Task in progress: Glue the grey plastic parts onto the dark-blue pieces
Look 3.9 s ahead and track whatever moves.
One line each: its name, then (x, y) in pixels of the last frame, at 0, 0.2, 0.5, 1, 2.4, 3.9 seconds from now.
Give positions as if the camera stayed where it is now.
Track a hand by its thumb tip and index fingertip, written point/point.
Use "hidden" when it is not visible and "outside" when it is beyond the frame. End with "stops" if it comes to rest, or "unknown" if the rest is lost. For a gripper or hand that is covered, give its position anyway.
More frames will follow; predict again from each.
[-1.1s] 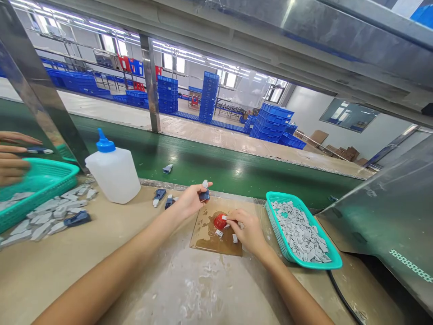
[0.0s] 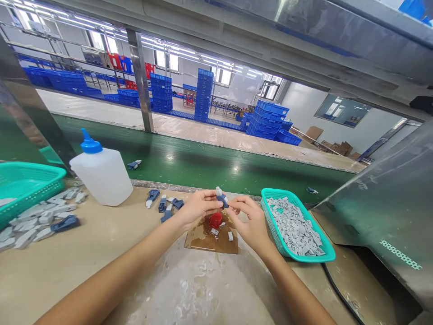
dark-blue piece with white tip: (222, 198) (223, 196) (185, 175) (180, 176) (180, 176) hidden
dark-blue piece with white tip: (177, 203) (177, 203) (177, 203) (181, 205) (211, 199) (220, 199)
small grey plastic part: hidden hidden hidden hidden (223, 222) (225, 202)
left hand: (228, 204)/(226, 197) (230, 199)/(230, 194) (185, 183)/(188, 172) (176, 211)/(186, 203) (223, 213)/(219, 207) (227, 206)/(226, 203)
right hand: (230, 209)/(225, 206) (232, 207)/(225, 203) (277, 211)/(266, 206) (277, 210)/(273, 207) (228, 215)/(222, 217) (229, 209)/(222, 205)

